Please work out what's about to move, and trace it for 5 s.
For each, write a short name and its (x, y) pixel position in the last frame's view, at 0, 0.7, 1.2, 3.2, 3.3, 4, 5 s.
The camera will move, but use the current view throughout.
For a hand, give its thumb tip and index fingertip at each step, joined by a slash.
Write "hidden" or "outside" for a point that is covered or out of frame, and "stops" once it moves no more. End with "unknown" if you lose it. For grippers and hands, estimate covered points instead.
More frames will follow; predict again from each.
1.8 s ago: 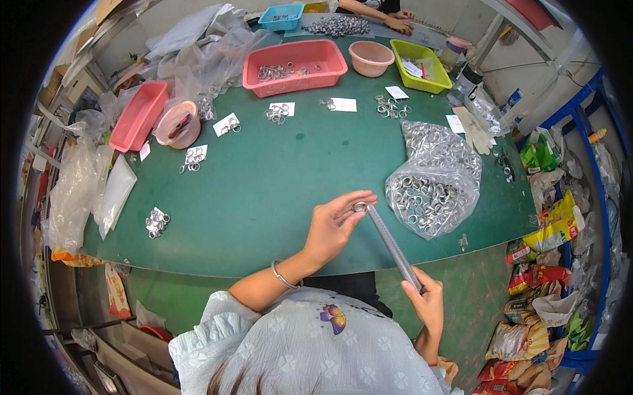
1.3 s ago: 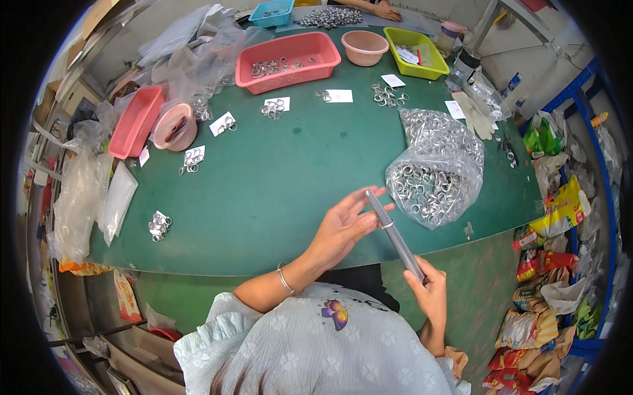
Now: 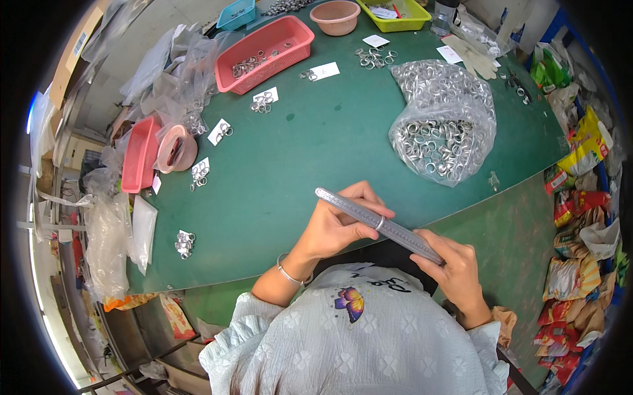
grey tapered ring sizing stick: (380, 224) (377, 228) (375, 230) (364, 225) (363, 226) (364, 227) (364, 235)
silver ring: (380, 223) (379, 228) (378, 231) (363, 224) (363, 226) (342, 214) (364, 236)
left hand: (379, 240)/(388, 213) (382, 250)/(387, 218) (380, 250)/(387, 220) (361, 234)/(367, 216) (364, 238)/(368, 219) (343, 226)/(351, 206) (365, 254)/(371, 228)
right hand: (412, 258)/(420, 232) (408, 264)/(414, 236) (409, 261)/(414, 235) (401, 268)/(401, 240) (401, 267)/(402, 242) (400, 267)/(402, 246) (401, 273)/(402, 248)

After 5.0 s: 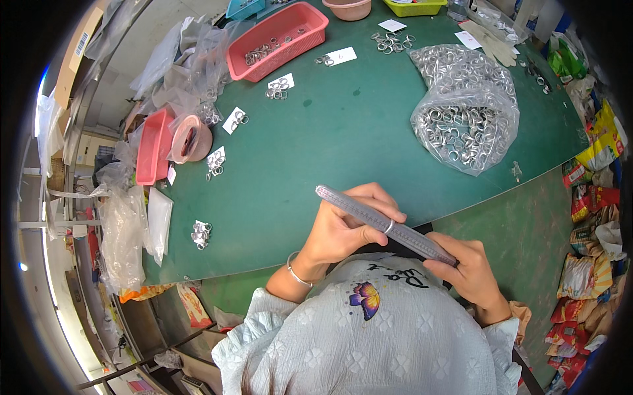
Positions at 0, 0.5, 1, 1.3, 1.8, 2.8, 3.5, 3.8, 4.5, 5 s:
grey tapered ring sizing stick: (387, 225) (386, 218) (392, 207) (387, 213) (392, 206) (387, 207) (388, 213) (387, 217) (391, 215) (400, 219)
silver ring: (389, 227) (389, 220) (393, 207) (389, 215) (391, 208) (383, 205) (382, 211) (383, 216) (391, 222) (395, 229)
left hand: (390, 246)/(395, 218) (389, 237)/(391, 207) (390, 223)/(394, 196) (387, 230)/(392, 209) (389, 218)/(395, 198) (382, 217)/(388, 197) (382, 223)/(387, 200) (381, 229)/(390, 208) (391, 238)/(400, 215) (395, 243)/(403, 221)
right hand: (424, 266)/(426, 240) (422, 261)/(426, 234) (424, 253)/(430, 230) (422, 258)/(426, 235) (423, 250)/(429, 228) (422, 252)/(425, 235) (423, 256)/(429, 233) (423, 258)/(426, 240) (421, 257)/(427, 231) (420, 258)/(425, 232)

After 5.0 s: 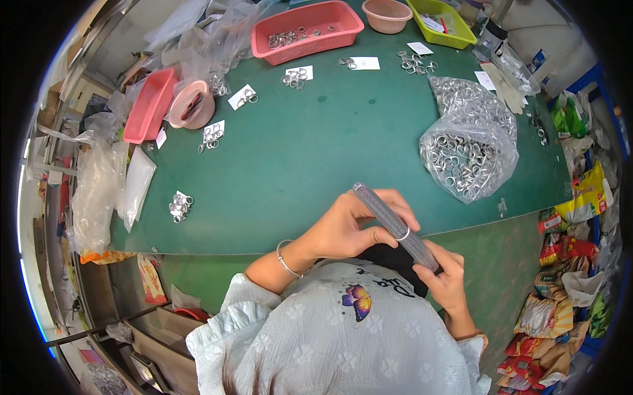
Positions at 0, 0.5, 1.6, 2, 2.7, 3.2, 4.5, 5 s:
grey tapered ring sizing stick: (398, 228) (395, 231) (405, 193) (406, 186) (410, 178) (412, 179) (419, 184) (493, 194)
silver ring: (404, 235) (400, 238) (321, 160) (293, 106) (302, 78) hidden hidden hidden
left hand: (402, 248)/(411, 229) (398, 252)/(407, 233) (313, 157)/(325, 159) (299, 111)/(293, 104) (301, 83)/(303, 78) (308, 90)/(306, 82) (402, 62)/(413, 55) (444, 187)/(461, 182)
right hand: (410, 267)/(419, 244) (408, 269)/(416, 245) (416, 234)/(409, 231) (412, 223)/(408, 221) (412, 211)/(409, 210) (412, 212)/(409, 212) (415, 219)/(413, 209) (462, 216)/(465, 212)

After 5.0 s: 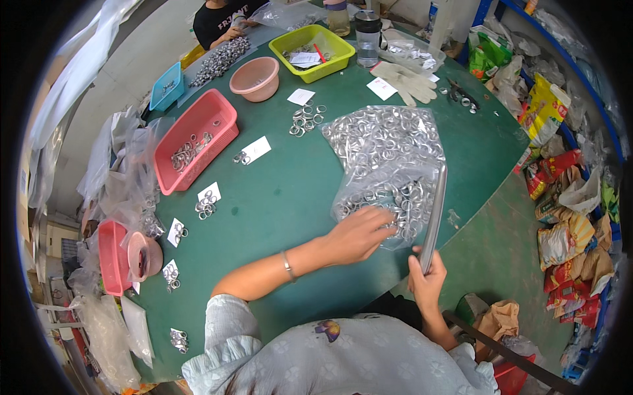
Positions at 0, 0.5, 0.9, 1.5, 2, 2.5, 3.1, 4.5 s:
grey tapered ring sizing stick: (435, 219) (450, 229) (452, 236) (448, 242) (442, 248) (437, 236) (424, 236) (339, 280)
silver ring: hidden hidden hidden hidden hidden hidden (382, 200) (314, 285)
left hand: (379, 242)/(394, 229) (384, 220)/(399, 204) (403, 165)/(396, 138) (382, 224)/(386, 216) (381, 200)/(378, 189) (388, 198)/(388, 187) (384, 207)/(386, 198) (301, 286)/(311, 275)
right hand: (410, 259)/(412, 252) (427, 263)/(428, 258) (428, 268)/(428, 262) (425, 276)/(426, 270) (420, 284)/(421, 278) (417, 274)/(418, 266) (411, 277)/(411, 270) (361, 309)/(363, 292)

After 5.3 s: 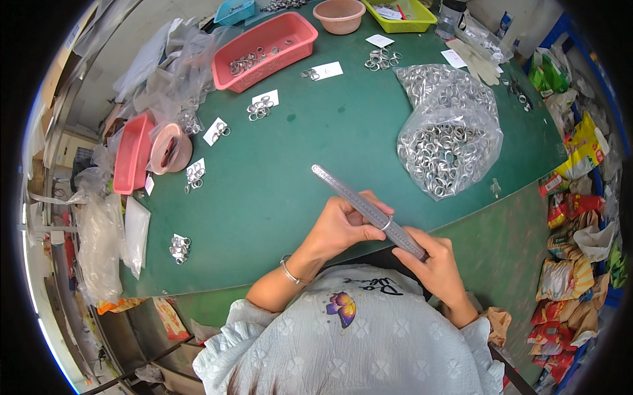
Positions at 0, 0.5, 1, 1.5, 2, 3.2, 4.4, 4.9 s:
grey tapered ring sizing stick: (370, 210) (371, 209) (368, 207) (398, 199) (395, 196) (385, 202) (467, 186) (427, 203)
silver ring: (387, 224) (387, 222) (383, 218) (322, 168) (337, 179) hidden hidden hidden
left hand: (387, 238)/(388, 212) (385, 235)/(389, 211) (384, 234)/(388, 206) (303, 162)/(329, 164) (323, 167)/(340, 182) (239, 136)/(224, 128) (430, 162)/(429, 157) (385, 142)/(392, 141)
right hand: (396, 252)/(401, 232) (396, 251)/(403, 232) (392, 250)/(399, 230) (412, 247)/(411, 238) (410, 243)/(402, 239) (397, 240)/(394, 232) (454, 225)/(452, 216) (431, 245)/(431, 231)

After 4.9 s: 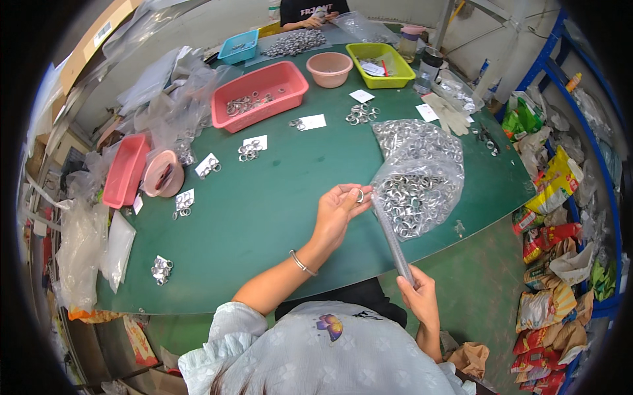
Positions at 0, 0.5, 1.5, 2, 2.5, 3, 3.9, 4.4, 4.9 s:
grey tapered ring sizing stick: (394, 243) (372, 248) (349, 255) (346, 259) (348, 252) (361, 255) (358, 244) (358, 242) (354, 241)
silver ring: (360, 197) (354, 227) (352, 256) (349, 259) (349, 252) (307, 207) (274, 216) (260, 192) (248, 143)
left hand: (357, 189)/(364, 188) (350, 215)/(359, 204) (350, 267)/(359, 255) (348, 267)/(358, 258) (348, 256)/(358, 248) (301, 206)/(317, 202) (281, 220)/(276, 214) (264, 195)/(258, 189) (252, 144)/(250, 139)
right hand: (397, 279)/(397, 267) (384, 282)/(388, 267) (371, 295)/(374, 278) (370, 296)/(375, 276) (370, 288)/(376, 269) (377, 287)/(381, 274) (372, 278)/(368, 274) (370, 275)/(366, 270) (364, 269)/(362, 268)

